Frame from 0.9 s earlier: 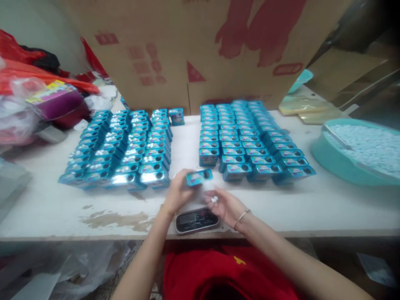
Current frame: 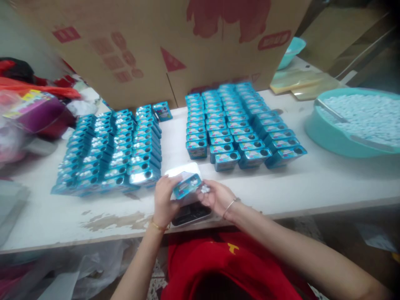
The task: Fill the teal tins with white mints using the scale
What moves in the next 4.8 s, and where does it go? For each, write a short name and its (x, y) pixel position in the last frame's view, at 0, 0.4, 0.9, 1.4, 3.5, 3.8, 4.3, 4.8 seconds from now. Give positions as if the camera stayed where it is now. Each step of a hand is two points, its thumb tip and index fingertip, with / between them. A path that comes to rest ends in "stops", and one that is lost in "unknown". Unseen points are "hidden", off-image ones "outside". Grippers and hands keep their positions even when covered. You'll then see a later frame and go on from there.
teal mint tin: (186, 185) (178, 179) (227, 169) stops
teal mint tin: (162, 111) (162, 111) (162, 111) (162, 111) (166, 122) (186, 176) (177, 178) (177, 178)
left hand: (183, 192)/(183, 179) (180, 187)/(169, 172) (139, 202)/(142, 196) (156, 196)/(153, 191) (168, 122)/(165, 123) (183, 174)/(180, 177) (152, 193)/(149, 194) (154, 207)/(154, 206)
right hand: (202, 181)/(199, 184) (217, 188)/(214, 192) (221, 204)/(220, 208) (203, 191)/(200, 192) unknown

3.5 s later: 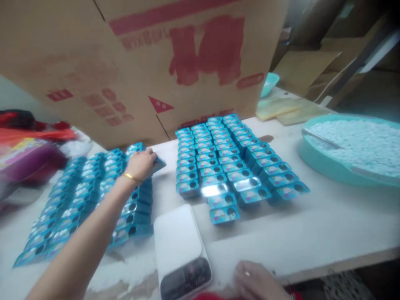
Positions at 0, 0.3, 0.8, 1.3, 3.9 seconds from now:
teal mint tin: (157, 163) (177, 234) (167, 238) stops
left hand: (159, 164)/(156, 165) (174, 235)/(170, 238) (130, 279)/(128, 276) (141, 278)/(141, 276) (212, 287)/(219, 279)

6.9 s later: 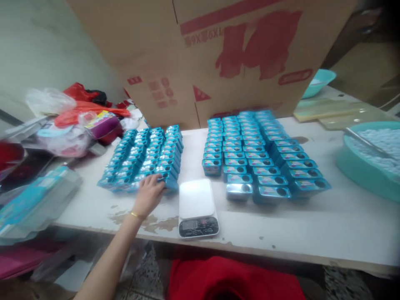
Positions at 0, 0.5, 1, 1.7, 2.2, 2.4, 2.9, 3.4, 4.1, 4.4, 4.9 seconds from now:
teal mint tin: (164, 180) (197, 194) (191, 194) stops
handful of white mints: hidden (279, 174) (229, 196) (203, 189) (202, 188) (202, 187) (201, 186) (211, 197) (226, 213) (221, 215) (216, 191)
left hand: (167, 189)/(164, 188) (199, 197)/(195, 197) (160, 205)/(159, 204) (167, 213)/(167, 214) (164, 215)/(164, 217) (165, 215)/(166, 217) (166, 215)/(166, 217) (166, 215)/(167, 216) (171, 201)/(171, 197) (186, 183)/(191, 183) (187, 179)/(189, 183)

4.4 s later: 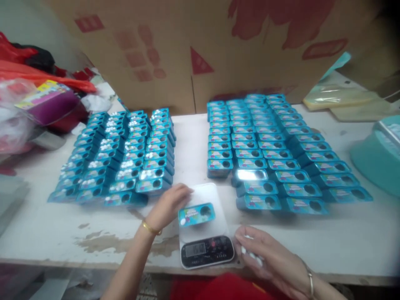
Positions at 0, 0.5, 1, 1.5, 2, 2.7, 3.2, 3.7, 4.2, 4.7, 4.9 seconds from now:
handful of white mints: (251, 254) (245, 222) (217, 206) (249, 243) (237, 260) (264, 252) (275, 262) (274, 289) (269, 272) (271, 264) (268, 262)
left hand: (189, 197)/(195, 196) (190, 191)/(192, 195) (167, 218)/(167, 220) (163, 234)/(162, 233) (215, 249)/(224, 241) (235, 256)/(238, 245) (215, 222)/(213, 192) (258, 277)/(256, 278) (225, 260)/(228, 253) (191, 242)/(193, 222) (209, 243)/(215, 217)
right hand: (237, 235)/(240, 248) (228, 218)/(230, 232) (198, 208)/(196, 207) (239, 228)/(236, 226) (226, 237)/(219, 233) (256, 234)/(246, 227) (259, 245)/(254, 243) (257, 265)/(250, 264) (257, 244)/(249, 250) (260, 244)/(251, 242) (256, 243)/(248, 240)

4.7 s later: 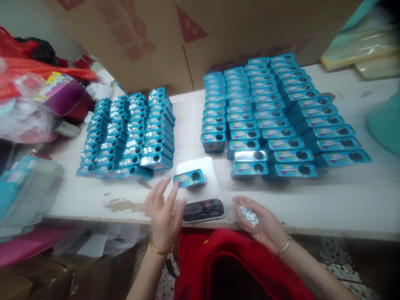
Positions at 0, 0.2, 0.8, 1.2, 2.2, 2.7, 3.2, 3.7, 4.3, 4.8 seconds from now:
teal mint tin: (189, 179) (189, 179) (189, 179) (189, 179) (180, 118) (195, 86) stops
teal mint tin: (155, 162) (155, 162) (155, 162) (155, 162) hidden hidden (154, 158) (186, 170) (192, 176) (192, 176)
handful of white mints: (249, 216) (249, 216) (245, 213) (244, 214) (247, 218) (246, 215) (245, 213) (250, 220) (256, 233) (250, 228)
left hand: (181, 199)/(180, 183) (195, 200)/(198, 178) (193, 171)/(195, 170) (182, 165)/(182, 167) (183, 122)/(181, 100) (198, 83)/(200, 74) (160, 157)/(156, 153) (183, 179)/(178, 179) (248, 233)/(249, 224) (238, 221)/(243, 218)
right hand: (241, 202)/(235, 201) (240, 202)/(234, 201) (234, 198)/(228, 204) stops

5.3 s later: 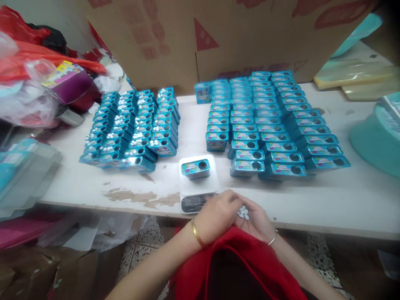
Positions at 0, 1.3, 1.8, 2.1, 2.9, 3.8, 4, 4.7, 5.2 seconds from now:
teal mint tin: (196, 168) (196, 168) (197, 94) (202, 95) stops
teal mint tin: (162, 146) (162, 146) (162, 146) (162, 146) (185, 160) (195, 168) stops
handful of white mints: (243, 212) (245, 201) hidden hidden (247, 215) (254, 223) (253, 223) (229, 203) (227, 196)
left hand: (235, 209)/(239, 208) (198, 172)/(198, 156) (195, 96)/(196, 89) (190, 95)/(191, 91) (186, 164)/(180, 165) (250, 222)/(248, 220) (248, 222)/(246, 222) (223, 204)/(222, 206) (199, 168)/(202, 164)
right hand: (234, 196)/(232, 191) (241, 188)/(232, 186) unknown

